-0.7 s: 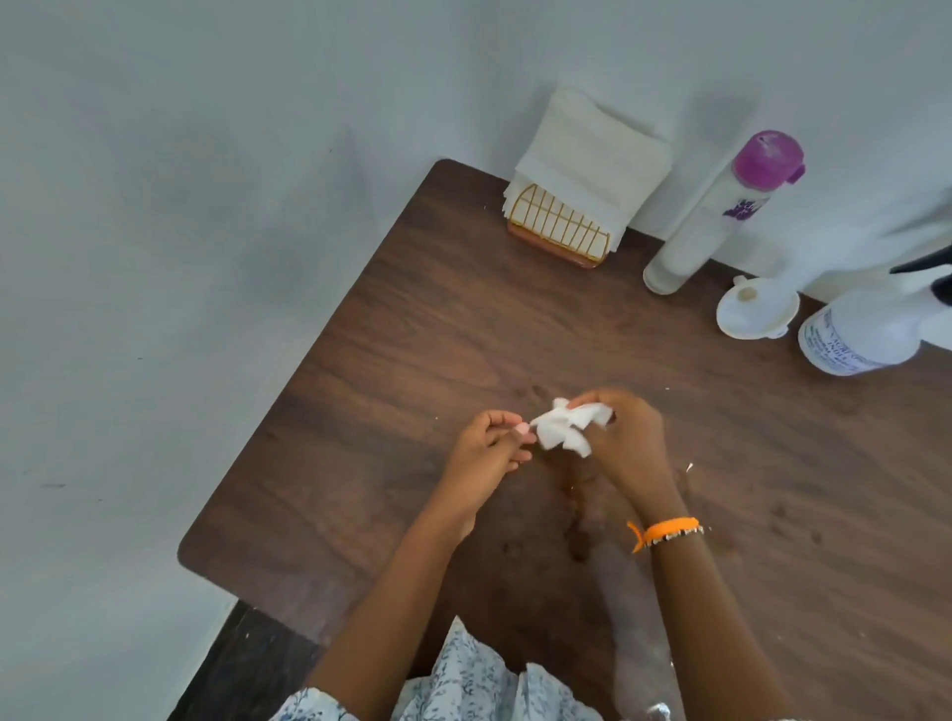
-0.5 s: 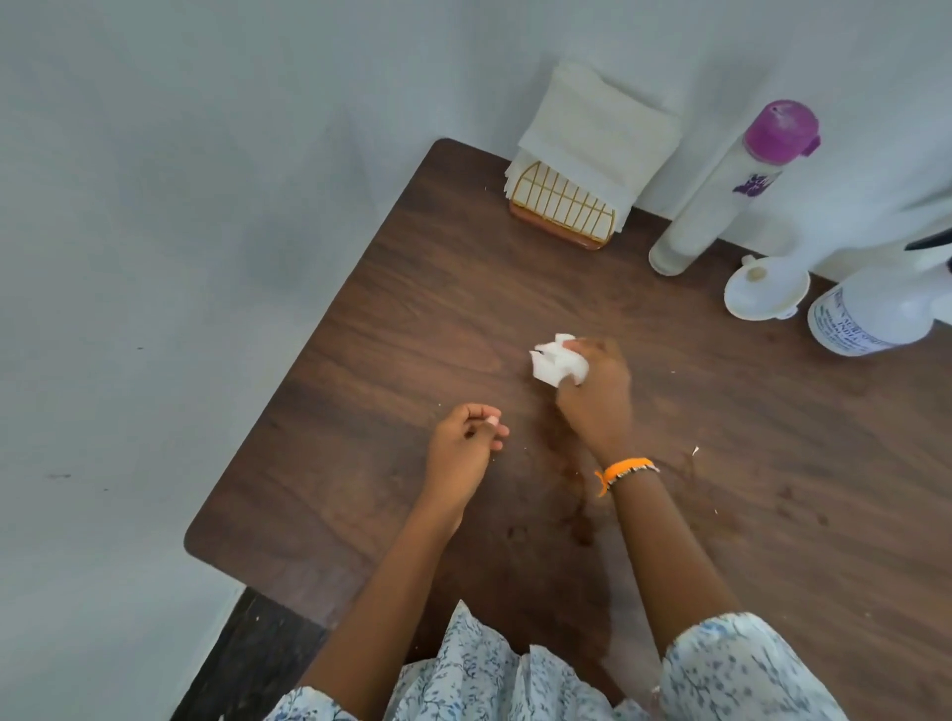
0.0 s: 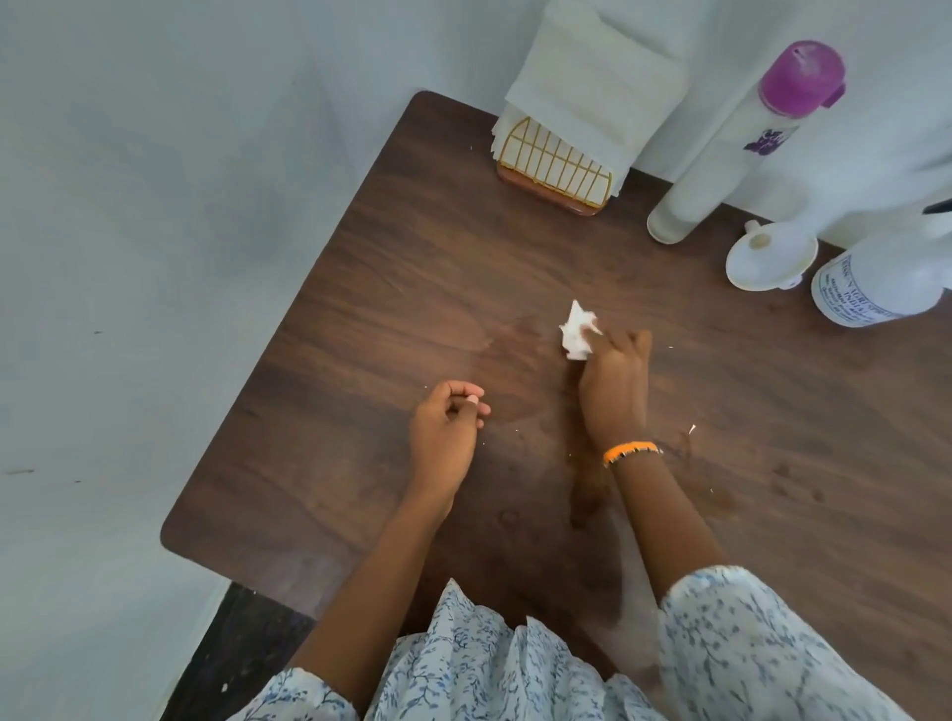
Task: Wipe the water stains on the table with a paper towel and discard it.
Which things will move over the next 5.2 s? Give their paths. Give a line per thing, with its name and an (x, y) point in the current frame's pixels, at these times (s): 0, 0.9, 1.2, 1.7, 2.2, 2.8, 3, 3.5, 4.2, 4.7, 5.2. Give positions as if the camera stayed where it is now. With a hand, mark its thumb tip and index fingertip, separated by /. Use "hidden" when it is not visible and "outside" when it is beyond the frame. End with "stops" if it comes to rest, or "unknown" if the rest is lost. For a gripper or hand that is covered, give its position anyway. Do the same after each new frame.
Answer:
crumpled white paper towel: (579, 332) (595, 357) (471, 402) (508, 416) (732, 396) (761, 454) (713, 489) (653, 465) (667, 517) (744, 499) (784, 524)
left hand: (468, 397)/(483, 394) (459, 391)/(469, 381) (456, 384)/(460, 366) (491, 406)/(497, 385) (581, 456)/(602, 449) (706, 484)/(741, 494) (697, 479)/(724, 486) (654, 454)/(674, 453) (647, 450)/(676, 455) (678, 485)/(708, 495) (671, 514)/(704, 525)
right hand: (603, 358)/(582, 337) (609, 377)/(593, 349) (486, 415)/(463, 389) (526, 440)/(504, 406) (746, 426)/(731, 388) (772, 498)/(757, 455) (730, 524)/(722, 484) (672, 479)/(641, 450) (676, 525)/(646, 507) (738, 534)/(741, 501) (796, 549)/(775, 505)

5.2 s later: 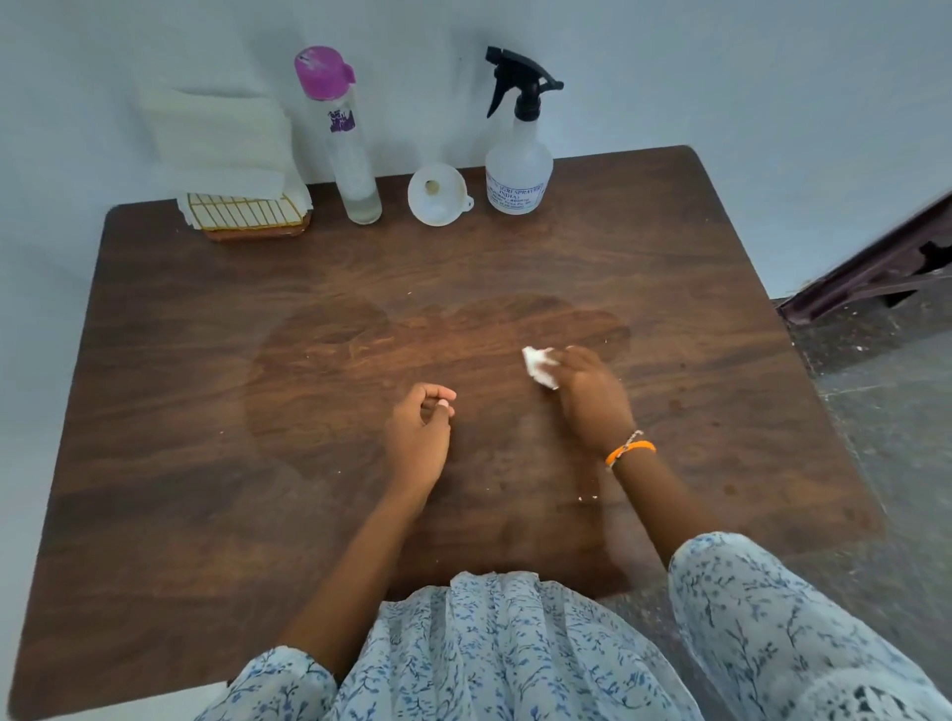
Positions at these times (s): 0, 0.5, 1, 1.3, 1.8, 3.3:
crumpled white paper towel: (540, 366) (525, 395) (481, 456) (587, 420) (666, 384) (783, 357)
left hand: (438, 404)/(456, 396) (444, 418)/(461, 413) (448, 438)/(462, 431) (486, 442)/(500, 445) (627, 404)/(643, 405) (777, 345)/(780, 347)
right hand: (554, 377)/(531, 357) (535, 414)/(524, 396) (495, 474)/(478, 459) (584, 423)/(584, 403) (673, 391)/(663, 369) (784, 359)/(781, 355)

